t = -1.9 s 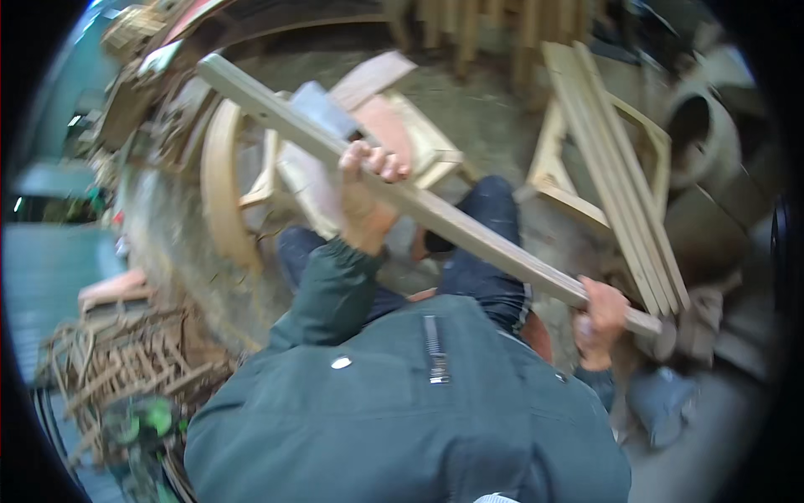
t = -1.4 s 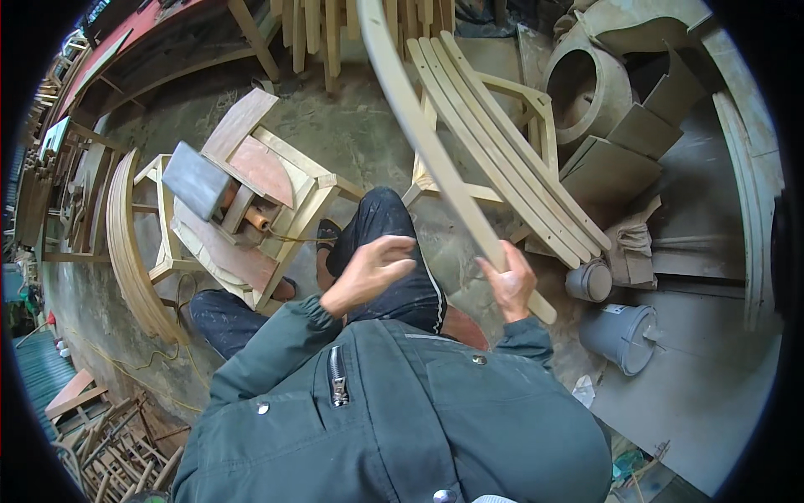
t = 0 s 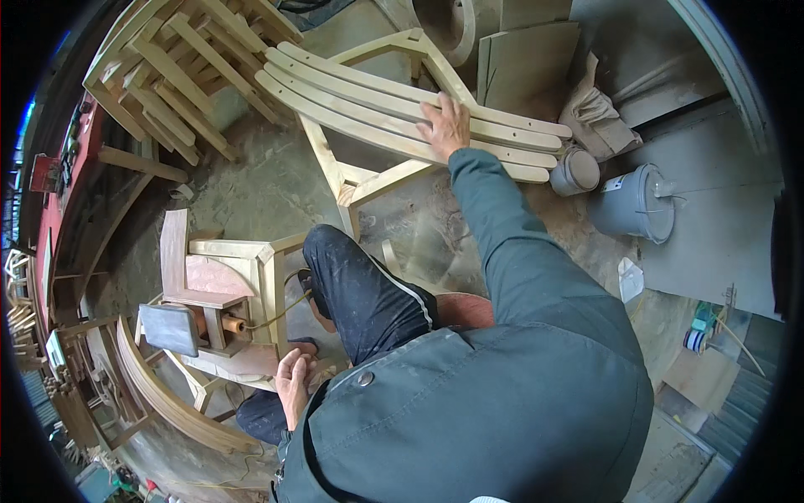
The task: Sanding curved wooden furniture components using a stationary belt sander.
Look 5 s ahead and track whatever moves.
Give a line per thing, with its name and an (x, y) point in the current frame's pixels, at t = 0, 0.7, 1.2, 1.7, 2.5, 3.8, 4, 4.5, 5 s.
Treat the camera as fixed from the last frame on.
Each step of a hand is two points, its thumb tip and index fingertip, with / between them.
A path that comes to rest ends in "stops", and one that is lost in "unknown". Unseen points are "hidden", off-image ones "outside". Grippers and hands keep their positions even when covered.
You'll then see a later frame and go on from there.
curved wooden slat: (402, 108) (418, 102) (378, 112) stops
curved wooden slat: hidden hidden hidden (172, 422) (180, 376) (135, 372) (176, 356) (260, 365) (283, 355)
left hand: (298, 358)/(298, 350) (303, 349)/(302, 340) (301, 348)/(299, 339) (236, 412)/(233, 411) (266, 402)/(265, 408) (160, 359)/(164, 347) (216, 327)/(218, 316) (185, 328)/(161, 335) (194, 313)/(176, 312)
right hand: (421, 124)/(428, 97) (447, 126)/(457, 112) (448, 125)/(465, 93) (430, 144)/(431, 118) (342, 214)/(320, 198) (342, 321)/(316, 298) (370, 330)/(347, 299) (449, 306)/(420, 280) (452, 314)/(423, 298)

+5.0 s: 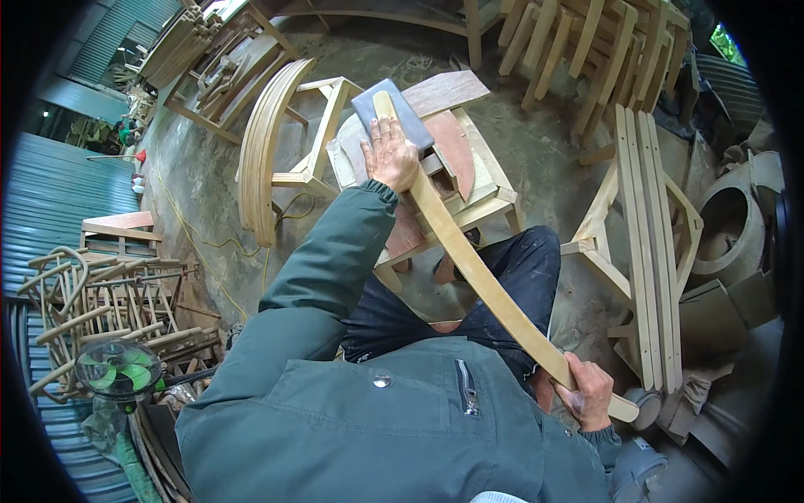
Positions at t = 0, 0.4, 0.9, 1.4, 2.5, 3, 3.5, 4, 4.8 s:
curved wooden slat: (475, 270) (453, 230) (449, 223) (462, 237) (432, 203) (417, 155) (414, 122) (429, 201) (405, 141)
left hand: (410, 142)/(391, 121) (392, 121)/(372, 101) (381, 104)/(363, 85) (393, 137)/(373, 112) (370, 94)/(358, 74) (376, 58)/(363, 43) (391, 70)/(370, 56) (414, 145)/(384, 121) (374, 67)/(356, 51)
right hand: (559, 381)/(569, 354) (542, 354)/(551, 320) (533, 327)/(542, 293) (558, 361)/(567, 330) (525, 313)/(519, 283) (480, 250)/(471, 213) (458, 197)/(450, 161) (544, 345)/(544, 311) (480, 247)/(465, 220)

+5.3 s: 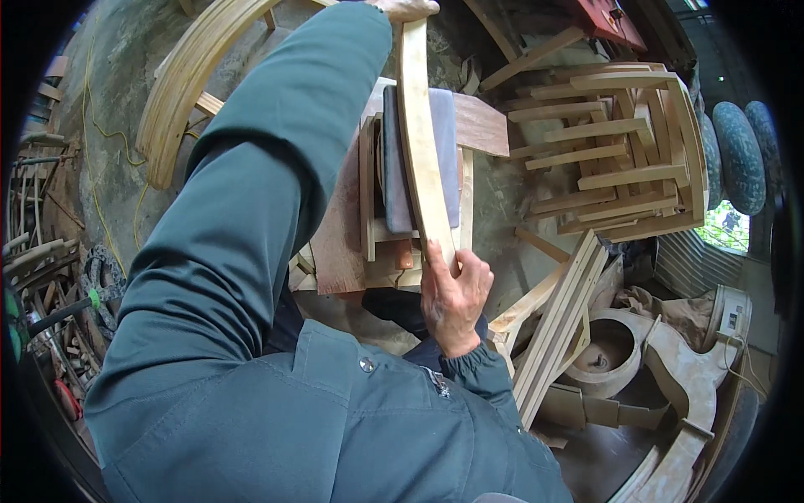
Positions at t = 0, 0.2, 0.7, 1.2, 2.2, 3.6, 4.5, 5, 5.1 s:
curved wooden slat: (418, 126) (421, 98) (424, 141) (430, 74) (414, 70) (420, 55) (410, 64) (435, 204) (434, 230)
left hand: (438, 11)/outside (436, 22)/outside (439, 72)/(426, 24) (447, 39)/outside (437, 73)/(420, 24) (443, 36)/outside (428, 56)/(415, 10) (453, 215)/(443, 151) (450, 236)/(442, 175)
right hand: (431, 269)/(435, 240) (431, 236)/(435, 203) (427, 299)/(429, 276) (420, 190)/(419, 160) (430, 220)/(428, 187) (423, 158)/(422, 121) (424, 192)/(422, 157) (434, 346)/(452, 321) (438, 364)/(455, 340)

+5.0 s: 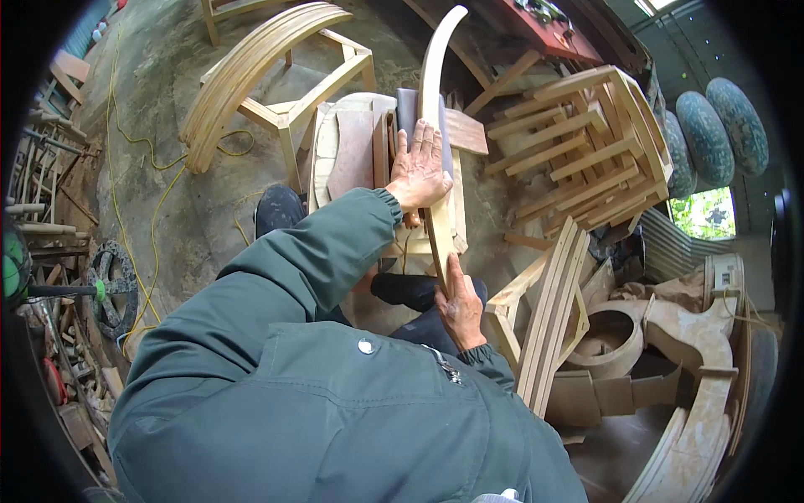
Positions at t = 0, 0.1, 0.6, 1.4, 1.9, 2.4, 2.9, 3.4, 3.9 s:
curved wooden slat: (432, 163) (432, 183) (429, 269) (415, 239) (413, 189) (429, 270) (432, 266) (432, 221) (431, 222)
left hand: (446, 176)/(435, 131) (445, 191)/(435, 146) (434, 158)/(427, 120) (411, 130)/(409, 96) (404, 55)/(402, 35) (419, 166)/(411, 128) (425, 167)/(417, 130) (412, 96)/(407, 68) (416, 146)/(413, 110)
right hand: (442, 290)/(455, 255) (447, 311)/(460, 275) (466, 418)/(473, 391) (479, 410)/(483, 379) (472, 334)/(482, 297) (508, 412)/(509, 399) (513, 411)/(516, 398) (500, 376)/(507, 351) (482, 364)/(491, 338)

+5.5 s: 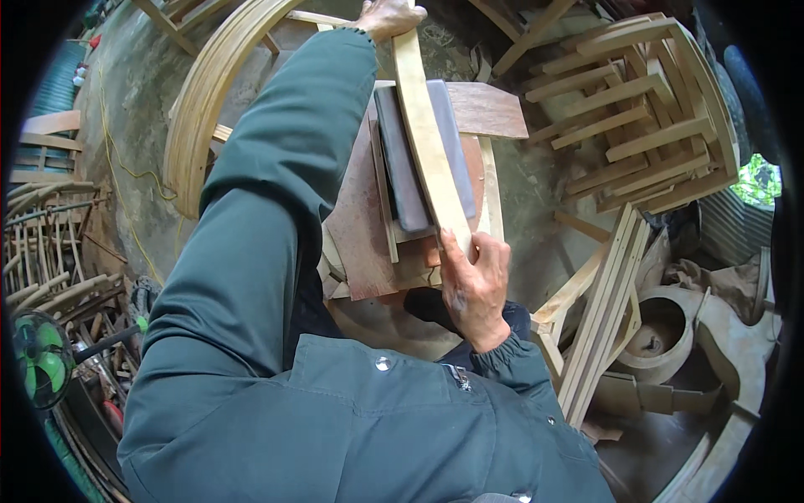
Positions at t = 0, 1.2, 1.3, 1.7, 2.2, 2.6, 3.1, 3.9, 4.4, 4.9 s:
curved wooden slat: (418, 113) (423, 162) (429, 202) (457, 264) (430, 129) (449, 197) (471, 363) (511, 319) (517, 257) (513, 314)
left hand: (414, 12)/outside (439, 136)/(404, 83) (448, 187)/(412, 130) (486, 336)/(470, 281) (433, 289)/(398, 233) (435, 271)/(399, 212) (469, 271)/(455, 203) (495, 185)/(466, 126) (459, 89)/(431, 43) (497, 217)/(471, 155)
right hand: (450, 261)/(446, 229) (459, 313)/(457, 292) (467, 348)/(471, 331) (501, 419)/(511, 406) (463, 215)/(474, 167) (490, 337)/(502, 305) (499, 472)/(510, 459) (485, 467)/(485, 461) (505, 427)/(500, 424) (498, 477)/(492, 478)

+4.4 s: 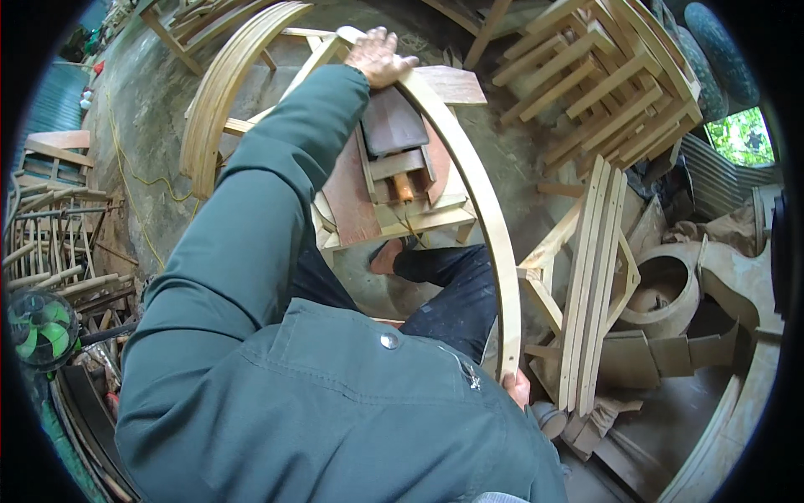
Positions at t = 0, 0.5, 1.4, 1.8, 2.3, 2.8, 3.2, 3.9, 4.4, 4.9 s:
curved wooden slat: (477, 179) (488, 239) (475, 196) (483, 180) (477, 223) (510, 271) (577, 264) (445, 227) (430, 282) (419, 240)
left hand: (415, 63)/(392, 35) (454, 147)/(426, 104) (426, 86)/(404, 55) (456, 170)/(459, 119) (452, 212)/(487, 187) (488, 256)/(493, 229) (598, 333)/(597, 266) (427, 137)/(439, 144) (400, 129)/(383, 96) (380, 84)/(367, 59)
right hand: (504, 373)/(499, 373) (507, 444)/(502, 448) (489, 396)/(494, 395) (486, 360)/(501, 354) (494, 431)/(509, 407) outside/(643, 460) (618, 467)/(657, 395) (500, 390)/(520, 379) (494, 405)/(512, 394) (497, 377)/(513, 359)

